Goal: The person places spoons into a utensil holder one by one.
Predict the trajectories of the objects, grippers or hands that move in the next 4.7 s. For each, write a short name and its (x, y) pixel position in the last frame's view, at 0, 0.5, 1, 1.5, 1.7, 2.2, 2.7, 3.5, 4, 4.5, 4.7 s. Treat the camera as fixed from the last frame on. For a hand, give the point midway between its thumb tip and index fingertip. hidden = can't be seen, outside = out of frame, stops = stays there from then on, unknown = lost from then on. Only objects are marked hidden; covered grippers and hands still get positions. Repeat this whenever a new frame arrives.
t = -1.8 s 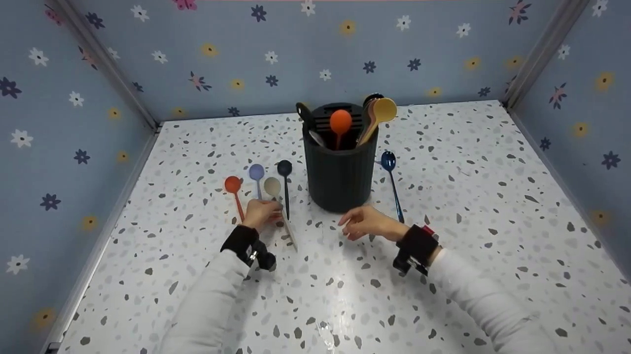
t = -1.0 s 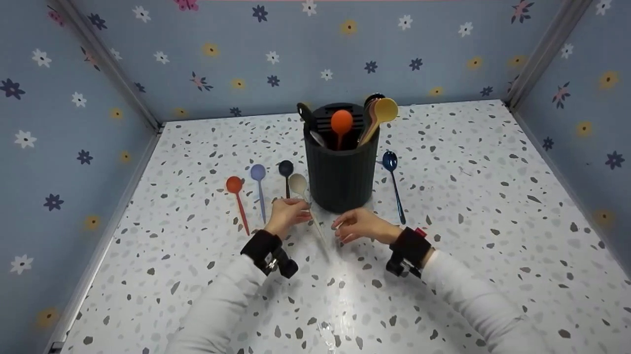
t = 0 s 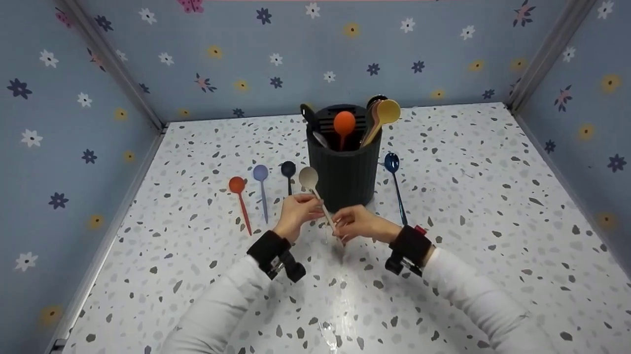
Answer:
beige spoon: (322, 206) (322, 195) (322, 181) (323, 162) (323, 155) (323, 126) (323, 103) (323, 106) (322, 117) (329, 126) (329, 126)
left hand: (314, 196) (315, 185) (314, 173) (317, 155) (316, 147) (316, 119) (317, 98) (316, 101) (313, 112) (286, 128) (280, 138)
right hand: (326, 225) (326, 215) (326, 204) (327, 188) (327, 181) (329, 152) (328, 129) (326, 128) (327, 132) (329, 142) (326, 151)

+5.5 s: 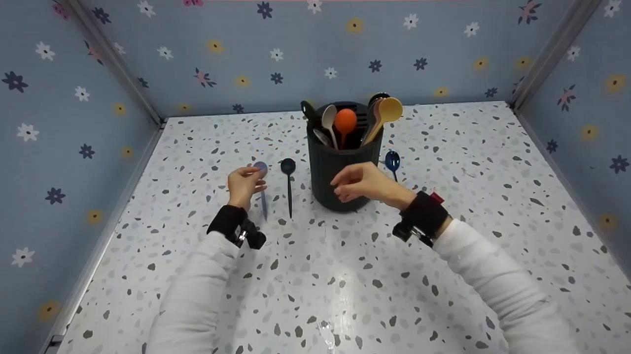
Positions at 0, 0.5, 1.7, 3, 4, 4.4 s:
red-orange spoon: (234, 181) (234, 181) (241, 199) (247, 204) (275, 205) (290, 209)
left hand: (257, 166) (248, 179) (238, 193) (240, 202) (271, 203) (286, 208)
right hand: (329, 184) (334, 198) (346, 211) (347, 219) (325, 228) (315, 230)

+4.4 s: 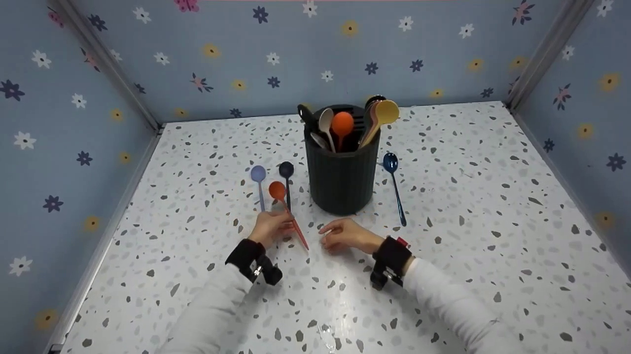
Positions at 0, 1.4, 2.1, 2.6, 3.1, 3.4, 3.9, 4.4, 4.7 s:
red-orange spoon: (289, 213) (308, 206) (309, 188) (313, 168) (315, 138) (313, 115) (316, 98) (315, 102) (325, 135)
left hand: (285, 212) (304, 204) (307, 187) (309, 166) (309, 136) (310, 116) (313, 100) (311, 109) (299, 114)
right hand: (315, 234) (317, 228) (320, 210) (322, 192) (324, 165) (323, 145) (323, 123) (320, 127) (319, 131)

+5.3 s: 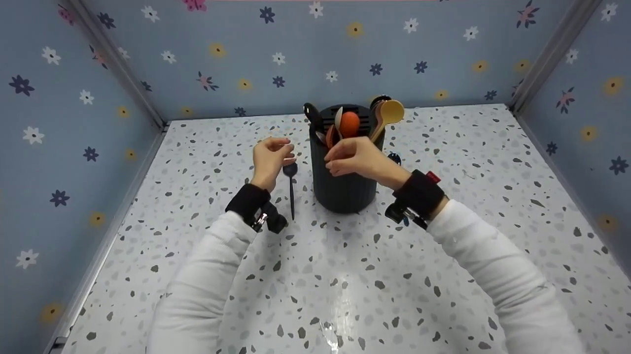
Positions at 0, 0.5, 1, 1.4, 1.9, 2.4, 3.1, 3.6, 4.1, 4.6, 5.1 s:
lavender spoon: (269, 187) (269, 187) (269, 187) (269, 187) (269, 187) (265, 188) (269, 189) (273, 189) (284, 186) (295, 193) (307, 196)
left hand: (285, 139) (277, 154) (269, 165) (264, 176) (259, 185) (255, 191) (262, 198) (268, 202) (278, 204) (292, 207) (306, 208)
right hand: (321, 159) (323, 177) (327, 192) (330, 204) (331, 215) (332, 221) (333, 223) (333, 224) (331, 225) stops

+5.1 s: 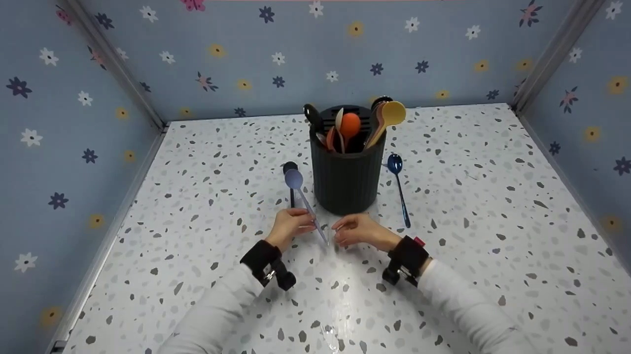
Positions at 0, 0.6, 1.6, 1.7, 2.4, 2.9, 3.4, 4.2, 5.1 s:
lavender spoon: (307, 205) (315, 206) (318, 197) (318, 197) (321, 172) (325, 149) (328, 111) (330, 106) (342, 144)
left hand: (306, 210) (315, 214) (317, 201) (316, 198) (315, 168) (319, 144) (321, 109) (323, 102) (300, 126)
right hand: (329, 228) (326, 230) (328, 223) (329, 223) (332, 204) (336, 181) (333, 145) (332, 129) (341, 139)

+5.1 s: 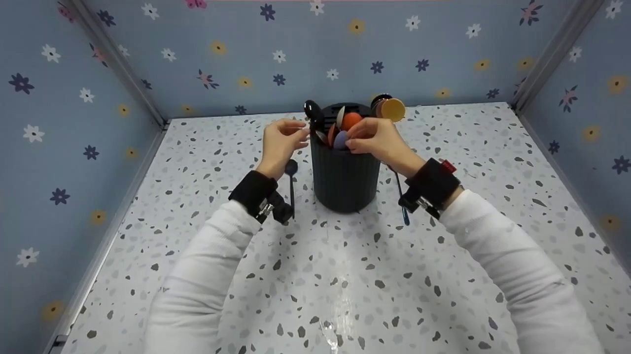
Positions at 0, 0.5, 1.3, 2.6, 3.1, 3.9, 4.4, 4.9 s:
left hand: (300, 123) (296, 140) (304, 171) (321, 199) (328, 206) (334, 212) (337, 215) (339, 218)
right hand: (340, 136) (342, 154) (360, 175) (384, 180) (390, 181) (394, 189) (394, 193) (389, 199)

